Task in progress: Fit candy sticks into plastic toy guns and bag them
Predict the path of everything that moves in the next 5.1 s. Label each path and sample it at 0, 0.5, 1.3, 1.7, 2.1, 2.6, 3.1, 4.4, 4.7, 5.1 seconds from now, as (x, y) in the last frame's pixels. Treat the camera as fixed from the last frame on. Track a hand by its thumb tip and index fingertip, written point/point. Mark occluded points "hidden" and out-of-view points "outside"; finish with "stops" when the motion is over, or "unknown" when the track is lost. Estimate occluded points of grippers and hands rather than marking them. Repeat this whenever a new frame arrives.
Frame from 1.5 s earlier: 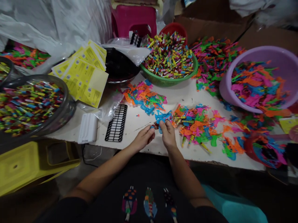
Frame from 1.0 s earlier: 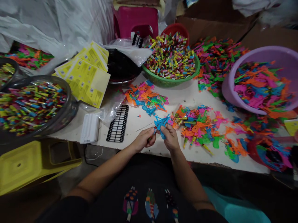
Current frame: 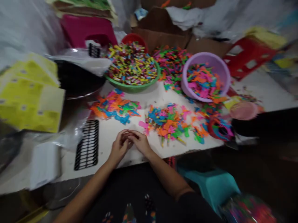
handful of candy sticks: hidden hidden hidden hidden (143, 62) (124, 139) (124, 145) (121, 143) (119, 146) (119, 147)
left hand: (129, 139)/(129, 130) (127, 138)/(124, 128) (126, 138)/(128, 131) (126, 139)/(129, 133) (126, 139)/(129, 133) (130, 143)/(125, 132) (122, 138)/(125, 141) (119, 137)/(121, 136) (118, 137)/(123, 136) (125, 150)/(127, 143)
right hand: (127, 137)/(125, 132) (227, 124)/(227, 124) (140, 81)/(140, 74) (135, 87)/(133, 82) (136, 63)/(141, 66) (121, 138)/(126, 136) (123, 141)/(125, 138) (126, 140)/(127, 137) (129, 144)/(129, 140) (130, 133)/(131, 129)

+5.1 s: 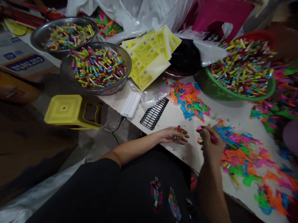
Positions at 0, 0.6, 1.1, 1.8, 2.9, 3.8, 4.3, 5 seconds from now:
handful of candy sticks: (180, 131) (185, 135) (184, 136) (181, 134) (180, 134) (176, 126) (178, 124) (179, 131)
orange and blue toy gun: hidden hidden hidden hidden hidden (197, 117) (192, 135) (197, 135)
left hand: (187, 138)/(187, 134) (194, 146)/(192, 141) (189, 145)/(189, 140) (189, 136)/(187, 134) (186, 134)/(185, 130) (183, 132)/(180, 128) (186, 129)/(183, 126) (189, 137)/(187, 130)
right hand: (201, 129)/(199, 126) (192, 130)/(190, 129) (193, 129)/(193, 129) (202, 130)/(191, 127) (192, 135)/(192, 128) (195, 118)/(197, 118) (200, 135)/(197, 135) (199, 131)/(194, 131)

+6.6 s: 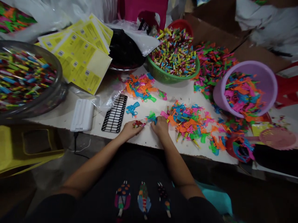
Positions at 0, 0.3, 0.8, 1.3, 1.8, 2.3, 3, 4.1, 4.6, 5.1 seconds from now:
handful of candy sticks: (138, 124) (140, 126) (141, 123) (143, 127) (135, 113) (132, 117) (143, 124) (136, 120) (138, 123) (146, 129)
green and blue toy gun: (152, 118) (157, 114) (156, 116) (156, 119) hidden hidden hidden hidden hidden hidden
blue toy gun: (132, 109) (132, 109) (132, 109) (132, 109) (134, 106) (142, 133) (156, 118) hidden hidden hidden
pink and green toy gun: (162, 95) (162, 95) (162, 95) (162, 95) (162, 95) (162, 95) (162, 95) (153, 102) (151, 143) (159, 121)
left hand: (145, 126)/(143, 125) (146, 126)/(146, 123) (148, 127)/(149, 119) (152, 131)/(151, 127) (137, 117)/(138, 113) (140, 119)/(137, 116) (152, 128)/(151, 124) (141, 120)/(140, 117) (146, 123)/(144, 120) (151, 130)/(150, 126)
right hand: (153, 121)/(155, 120) (156, 119)/(157, 118) (155, 121)/(154, 126) (155, 123)/(156, 129) (186, 116)/(187, 118) (144, 143)/(143, 129) (155, 122)/(156, 128) (152, 108)/(153, 101) (152, 144)/(149, 140) (156, 123)/(155, 123)

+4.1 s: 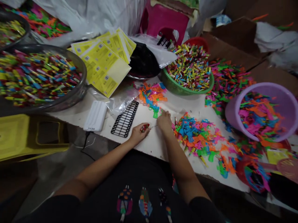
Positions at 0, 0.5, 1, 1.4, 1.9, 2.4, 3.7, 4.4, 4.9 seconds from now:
handful of candy sticks: (144, 128) (146, 131) (153, 139) (145, 121) (155, 133) (152, 135) (157, 142) (167, 133) (145, 123)
pink and green toy gun: (163, 111) (157, 154) (168, 132) hidden hidden hidden hidden hidden hidden
green and blue toy gun: (155, 110) (155, 110) (155, 110) (151, 116) (172, 137) (173, 137) (183, 142) hidden hidden
green and pink toy gun: hidden hidden hidden hidden hidden hidden hidden (176, 130) (204, 102)
left hand: (149, 128)/(149, 125) (155, 133)/(152, 128) (159, 141)/(158, 136) (149, 123)/(148, 118) (161, 137)/(159, 136) (160, 138)/(157, 135) (163, 147)/(165, 142) (174, 136)/(172, 132) (150, 124)/(149, 117)
right hand: (160, 116)/(163, 111) (157, 154)/(155, 150) (165, 134)/(163, 134) (190, 127)/(199, 127) (167, 132)/(163, 130) (162, 133)/(159, 133) (167, 137)/(162, 141) (183, 130)/(179, 128) (201, 106)/(202, 108)

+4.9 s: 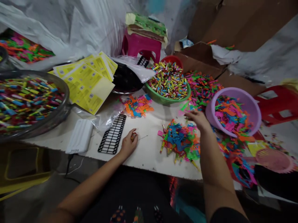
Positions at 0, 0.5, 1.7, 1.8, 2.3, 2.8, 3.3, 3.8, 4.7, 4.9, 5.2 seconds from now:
handful of candy sticks: (134, 136) (135, 132) (140, 141) (142, 141) (145, 143) hidden hidden hidden hidden hidden hidden
orange toy gun: hidden hidden (158, 136) (154, 136) (157, 138) (168, 136) hidden hidden hidden hidden hidden
blue and orange toy gun: hidden hidden hidden hidden hidden hidden (140, 129) (144, 142) (154, 139) stops
yellow-green candy stick: hidden hidden hidden hidden hidden hidden (138, 128) (144, 147) (142, 147) (142, 143) (143, 145)
left hand: (139, 136)/(137, 129) (137, 135)/(137, 129) (148, 141)/(147, 135) (149, 143)/(149, 138) (150, 144)/(150, 139) (157, 142)/(158, 135) (143, 139)/(145, 133) (138, 141)/(138, 137) (142, 139)/(144, 144) (147, 145)/(147, 143) (148, 148)/(148, 142)
right hand: (182, 113)/(183, 115) (158, 104)/(159, 106) (154, 136)/(152, 137) (152, 136)/(150, 137) (154, 137)/(150, 138) (168, 135)/(166, 136) (172, 137)/(171, 134) (144, 145)/(147, 146) (153, 140)/(153, 142) (154, 140)/(154, 142) (152, 140)/(152, 144)

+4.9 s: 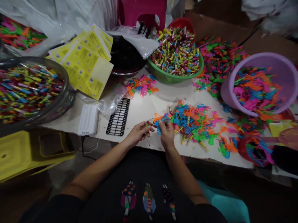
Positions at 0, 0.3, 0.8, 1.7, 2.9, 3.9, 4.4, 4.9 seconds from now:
pink toy gun: hidden hidden hidden (151, 80) (155, 121) (158, 122) (161, 127) (160, 127)
left hand: (152, 126)/(153, 125) (154, 129)/(154, 124) (154, 129)/(155, 122) (144, 123)/(148, 118) (148, 125)/(148, 121) (148, 125)/(151, 118) (152, 131)/(156, 126) (154, 131)/(156, 126)
right hand: (160, 121)/(160, 124) (157, 122)/(158, 126) (160, 122)/(161, 126) (149, 91)/(149, 83) (153, 123)/(155, 121) (157, 124)/(160, 122) (160, 131)/(163, 129) (159, 131)/(162, 128)

